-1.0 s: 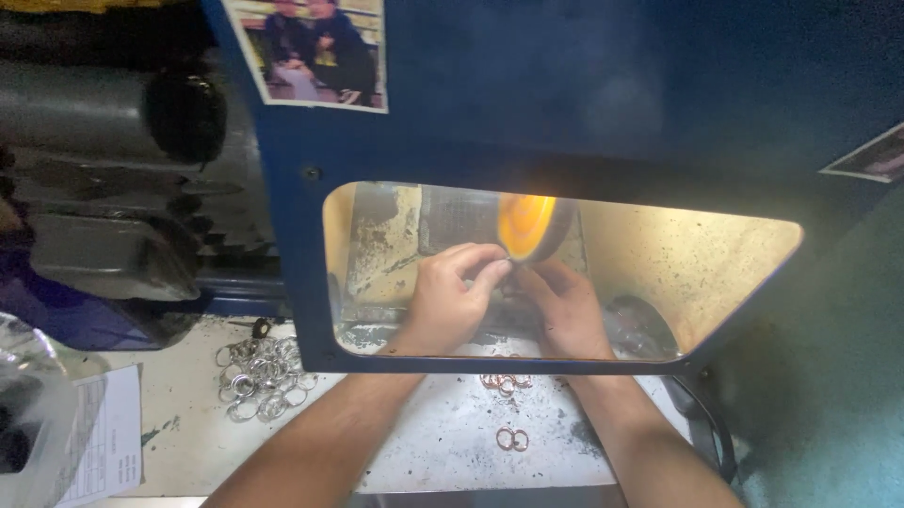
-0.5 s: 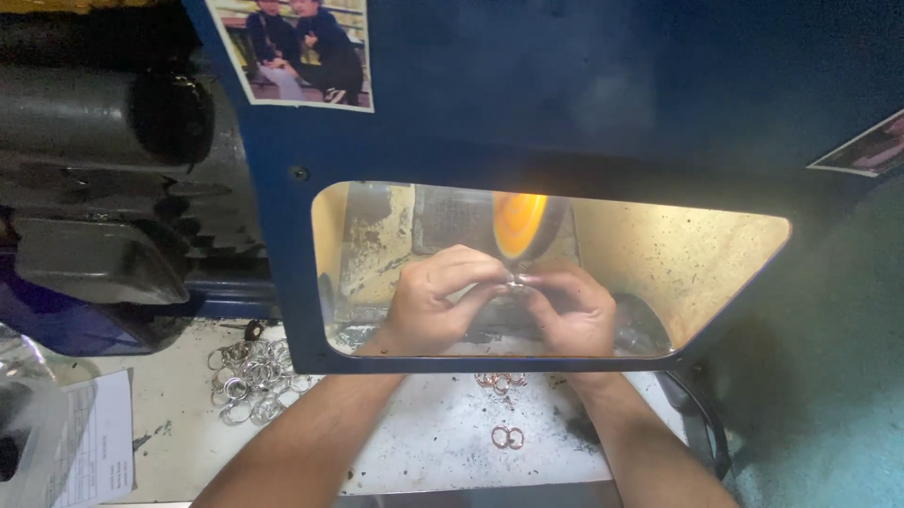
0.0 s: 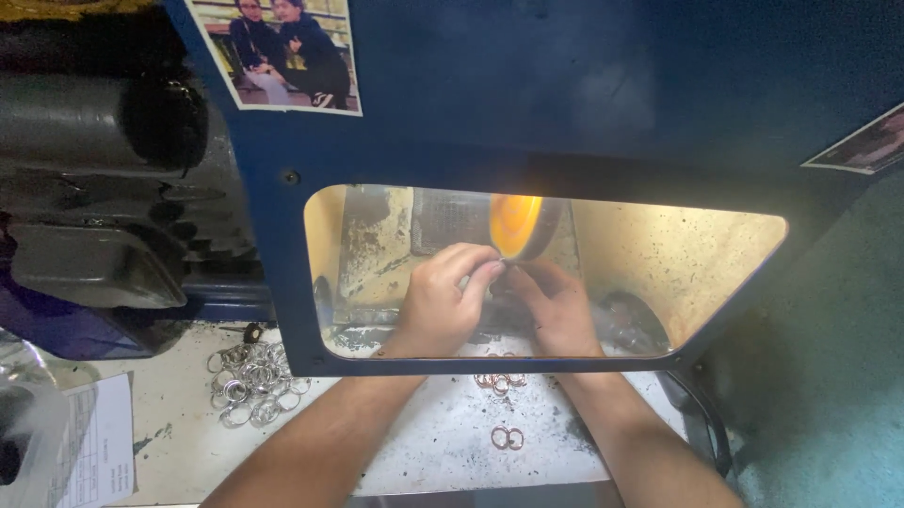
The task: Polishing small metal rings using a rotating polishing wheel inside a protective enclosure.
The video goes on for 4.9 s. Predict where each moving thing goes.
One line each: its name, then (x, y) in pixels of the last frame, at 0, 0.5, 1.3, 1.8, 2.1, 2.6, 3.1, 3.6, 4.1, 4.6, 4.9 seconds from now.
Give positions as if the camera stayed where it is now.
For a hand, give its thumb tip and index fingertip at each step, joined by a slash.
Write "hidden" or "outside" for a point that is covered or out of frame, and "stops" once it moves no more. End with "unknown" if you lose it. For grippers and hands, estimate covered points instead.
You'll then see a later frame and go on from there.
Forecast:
small shiny metal ring: (506, 264) (502, 261) (515, 284) (504, 261) (517, 354) (512, 390) (512, 390) (505, 381) (502, 368) stops
left hand: (499, 262)/(504, 260) (497, 258)/(503, 258) (505, 284)/(511, 278) (505, 260)/(510, 252) (508, 353)/(517, 346) (505, 393)/(521, 378) (499, 394)/(509, 386) (499, 391)/(501, 379) (492, 381)/(494, 366) (493, 374)/(498, 361) (496, 368)/(503, 355)
right hand: (495, 259)/(495, 258) (492, 263)/(496, 258) (519, 288)/(524, 281) (499, 266)/(504, 266) (523, 371)/(531, 361) (509, 397)/(517, 385) (522, 399)/(525, 390) (523, 390)/(520, 381) (512, 367)/(511, 361) stops

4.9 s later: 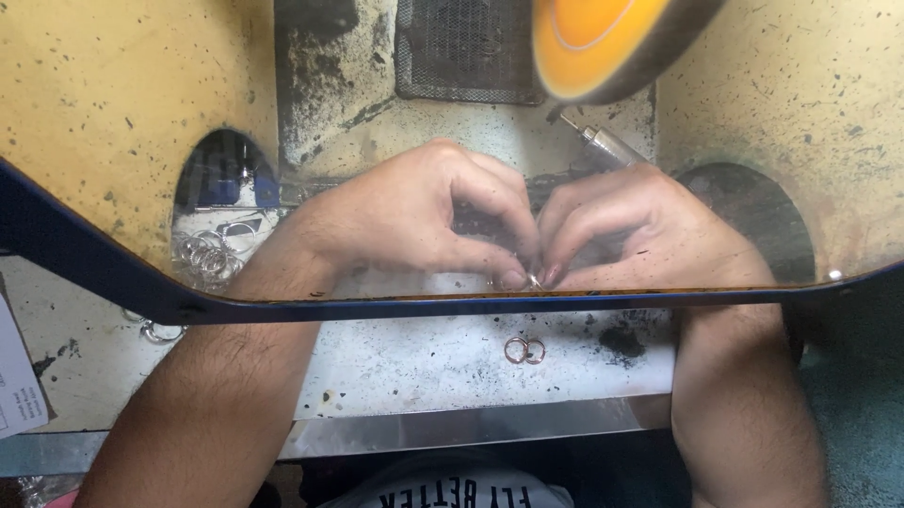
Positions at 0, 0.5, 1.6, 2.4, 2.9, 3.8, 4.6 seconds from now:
small shiny metal ring: (534, 281) (536, 276) (536, 277) (565, 145) (557, 122) (567, 125) (573, 126)
left hand: (524, 289)/(537, 268) (528, 281)/(537, 262) (520, 291)/(523, 262) (551, 154)/(543, 127) (550, 132)/(563, 119) (556, 143)/(570, 130) (559, 148)/(574, 134)
right hand: (556, 291)/(548, 283) (549, 286)/(545, 275) (552, 285)/(547, 267) (560, 161)/(575, 140) (557, 125)/(564, 117) (569, 124)/(571, 126) (573, 127)/(576, 123)

